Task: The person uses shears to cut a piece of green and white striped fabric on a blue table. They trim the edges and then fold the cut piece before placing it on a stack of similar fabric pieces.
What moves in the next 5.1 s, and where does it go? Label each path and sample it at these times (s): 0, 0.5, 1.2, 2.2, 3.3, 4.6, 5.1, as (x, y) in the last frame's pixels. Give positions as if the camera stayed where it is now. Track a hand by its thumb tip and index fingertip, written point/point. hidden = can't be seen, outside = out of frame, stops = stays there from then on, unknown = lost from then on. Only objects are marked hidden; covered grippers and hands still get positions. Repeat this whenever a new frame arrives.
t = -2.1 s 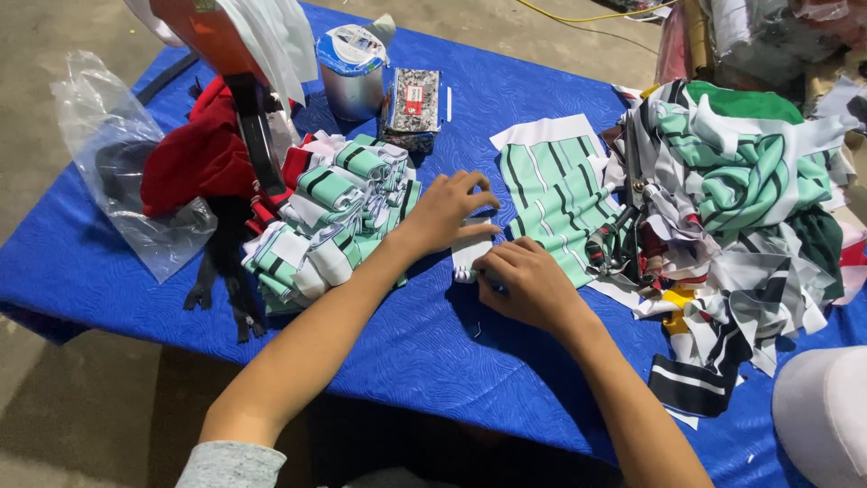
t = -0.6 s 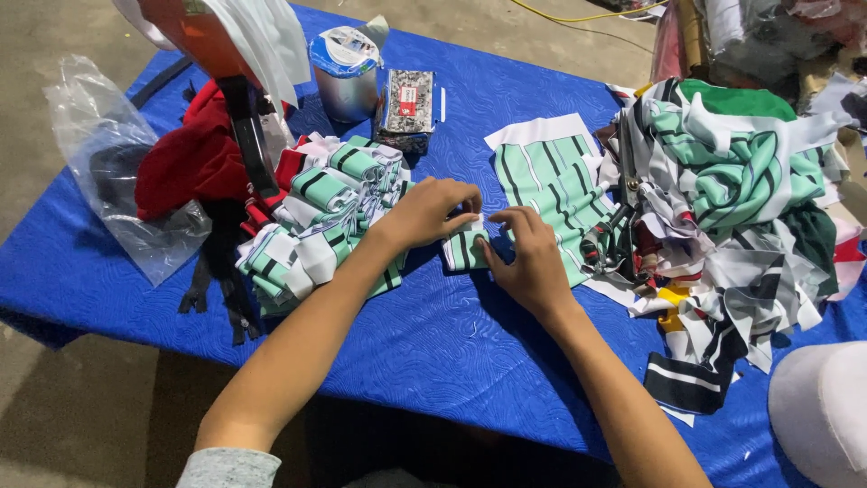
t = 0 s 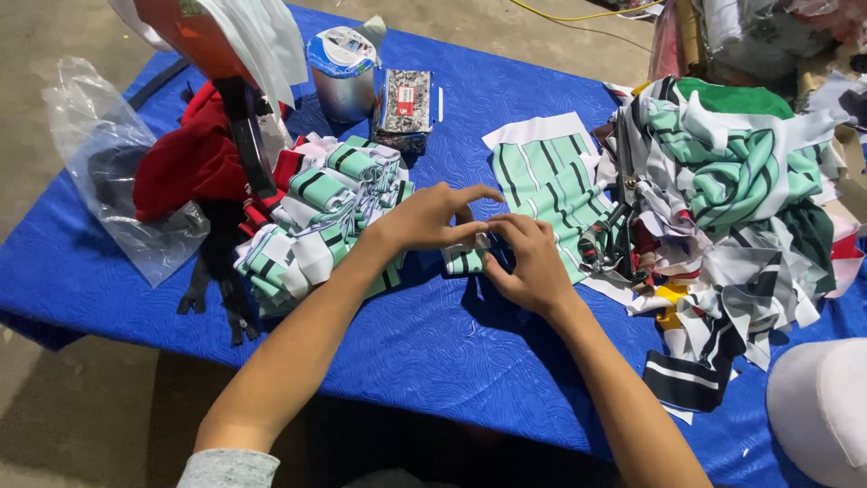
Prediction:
small folded green striped fabric strip: (465, 255) (503, 229) (292, 224) (345, 260) (287, 244) stops
green striped fabric sheet with white border: (547, 186) (547, 186) (547, 186) (547, 186) (540, 182) (530, 172) (530, 175)
left hand: (485, 230)/(502, 203) (465, 185)/(474, 184) (483, 207)/(486, 197) (497, 214)/(500, 198) (504, 220)/(496, 195) (550, 184)/(530, 156) (546, 194)/(519, 184)
right hand: (481, 257)/(482, 230) (512, 234)/(516, 220) (283, 238)/(297, 220) (347, 276)/(354, 249) (523, 218)/(543, 202) (506, 235)/(504, 238) (521, 243)/(530, 248)

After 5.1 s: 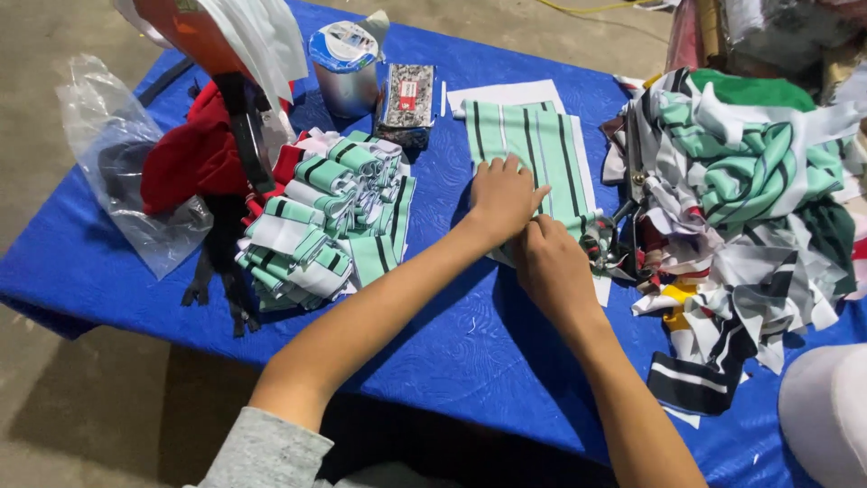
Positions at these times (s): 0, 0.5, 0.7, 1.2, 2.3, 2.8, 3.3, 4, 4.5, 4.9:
green striped fabric sheet with white border: (531, 169) (535, 172) (534, 170) (515, 185) (524, 190) stops
large shears with cloth-wrapped handles: (633, 198) (633, 198) (633, 198) (633, 198) (633, 198) (633, 198) (633, 198) (635, 196) (639, 194) (635, 216)
left hand: (548, 190)/(521, 178) (548, 172)/(525, 135) (533, 170)/(532, 151) (533, 176)/(519, 143) (521, 241)/(519, 187) (519, 240)/(516, 188) (513, 235)/(500, 173) (495, 227)/(486, 176) (498, 229)/(465, 203) (489, 210)/(488, 190)
right hand: (520, 239)/(529, 244) (515, 252)/(523, 241) (482, 256)/(496, 224) (459, 284)/(455, 261) (482, 266)/(524, 212) (492, 266)/(527, 211) (495, 276)/(523, 221) (599, 234)/(642, 238) (621, 231)/(637, 241) (688, 202)/(647, 242)

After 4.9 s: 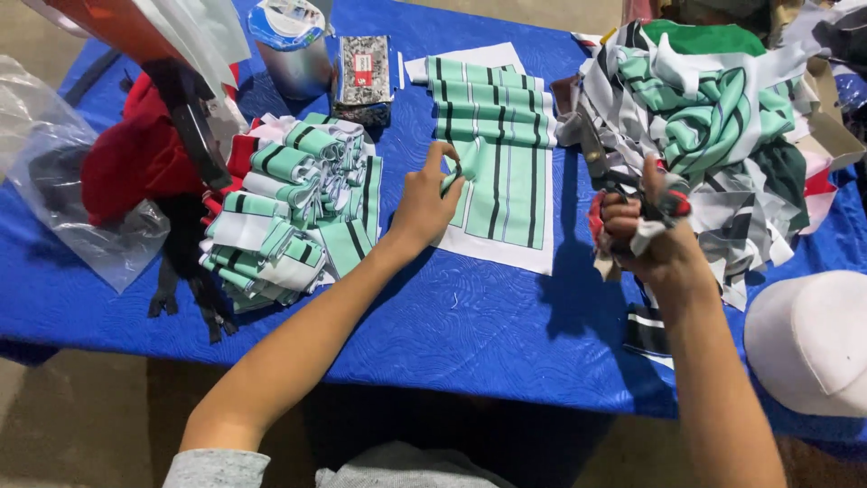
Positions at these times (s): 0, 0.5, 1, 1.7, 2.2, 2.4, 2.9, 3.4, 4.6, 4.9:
green striped fabric sheet with white border: (493, 157) (490, 166) (483, 161) (487, 144) (495, 143) (500, 143) (492, 128) (506, 154) (505, 166) (508, 166)
large shears with cloth-wrapped handles: (603, 174) (613, 215) (517, 108) (547, 115) (555, 133) (556, 196) (596, 280) (601, 351) (519, 315) (520, 327)
left hand: (459, 182)/(456, 161) (453, 193)/(466, 168) (461, 222)/(481, 216) (473, 219)/(477, 213) (469, 206)/(471, 177) (454, 200)/(443, 165) (468, 196)/(487, 168) (477, 246)/(438, 223) (473, 220)/(455, 185) (475, 228)/(452, 192)
right hand: (651, 154)/(615, 199) (694, 243)/(602, 287) (527, 138)/(509, 135) (546, 141)/(524, 134) (595, 137)/(551, 183) (628, 211)/(547, 254) (667, 327)/(587, 352) (672, 401)/(593, 429) (564, 332)/(504, 377) (575, 344)/(503, 389)

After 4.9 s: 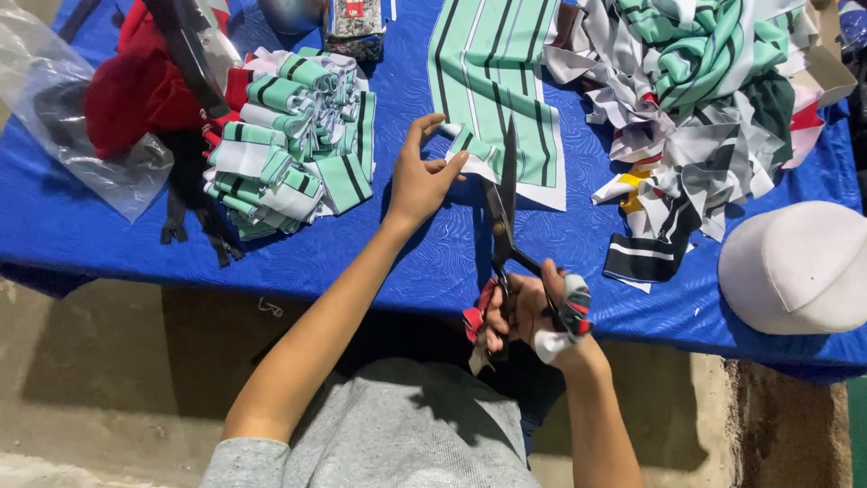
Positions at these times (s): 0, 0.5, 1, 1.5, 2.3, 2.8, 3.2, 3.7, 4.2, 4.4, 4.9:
green striped fabric sheet with white border: (496, 91) (495, 74) (496, 70) (501, 61) (504, 63) (504, 63) (508, 67) (507, 73) stops
large shears with cloth-wrapped handles: (503, 240) (523, 247) (521, 202) (519, 216) (526, 233) (519, 222) (517, 214) (521, 222) stops
left hand: (464, 154)/(443, 119) (468, 127)/(455, 83) (474, 158)/(474, 134) (510, 156)/(516, 144) (618, 179)/(580, 156) (574, 146)/(595, 113) (474, 173)/(482, 166) (493, 160)/(507, 158) (482, 166)/(460, 123) (479, 151)/(452, 127) (484, 168)/(460, 129)
right hand: (553, 257)/(488, 303) (578, 276)/(519, 322) (574, 217)/(503, 261) (562, 231)/(500, 276) (563, 226)/(496, 269) (569, 234)/(500, 269) (550, 229)/(504, 268) (579, 232)/(509, 284) (555, 232)/(498, 279) (555, 231)/(498, 280) (548, 236)/(500, 283)

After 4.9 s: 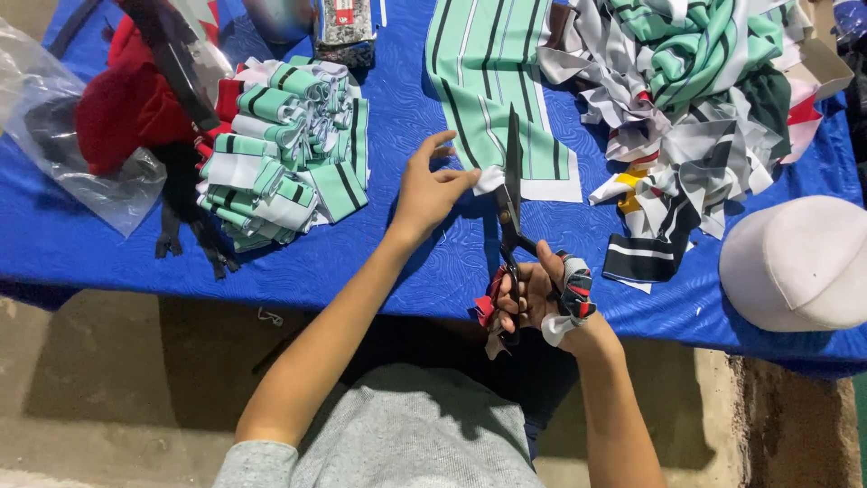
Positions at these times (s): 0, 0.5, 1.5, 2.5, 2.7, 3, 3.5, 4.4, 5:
large shears with cloth-wrapped handles: (509, 228) (511, 235) (510, 244) (511, 245) (511, 249) (510, 246) (511, 245) stops
left hand: (477, 174)/(452, 135) (494, 179)/(480, 196) (483, 184)/(476, 155) (483, 193)/(469, 146) (483, 195)/(469, 147) (483, 197)/(470, 147) stops
right hand: (543, 242)/(497, 290) (545, 248)/(503, 297) (535, 261)/(504, 305) (541, 266)/(511, 311) (541, 268)/(514, 312) (538, 267)/(512, 310) (543, 272)/(515, 306) (530, 258)/(510, 305) (532, 257)/(514, 302)

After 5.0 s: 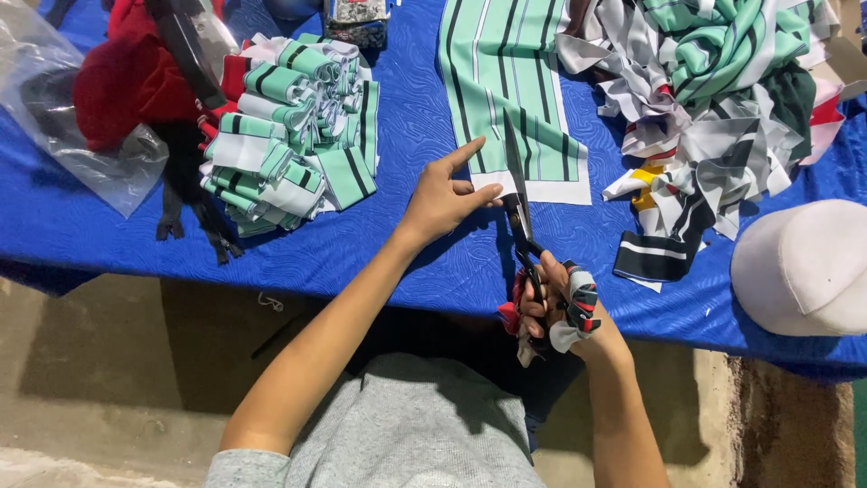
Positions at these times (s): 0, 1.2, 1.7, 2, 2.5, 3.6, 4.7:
large shears with cloth-wrapped handles: (522, 233) (521, 229) (521, 226) (520, 226) (530, 241) (566, 58) (543, 84)
left hand: (497, 195)/(482, 140) (497, 198)/(483, 140) (498, 200)/(484, 141) (497, 199)/(483, 142) (490, 174)/(471, 120) (499, 176)/(504, 163) (482, 156)/(486, 121)
right hand: (545, 253)/(524, 297) (543, 239)/(520, 287) (539, 235)/(514, 281) (538, 232)/(515, 278) (591, 260)/(540, 302) (626, 72)/(581, 108) (593, 137)/(544, 155)

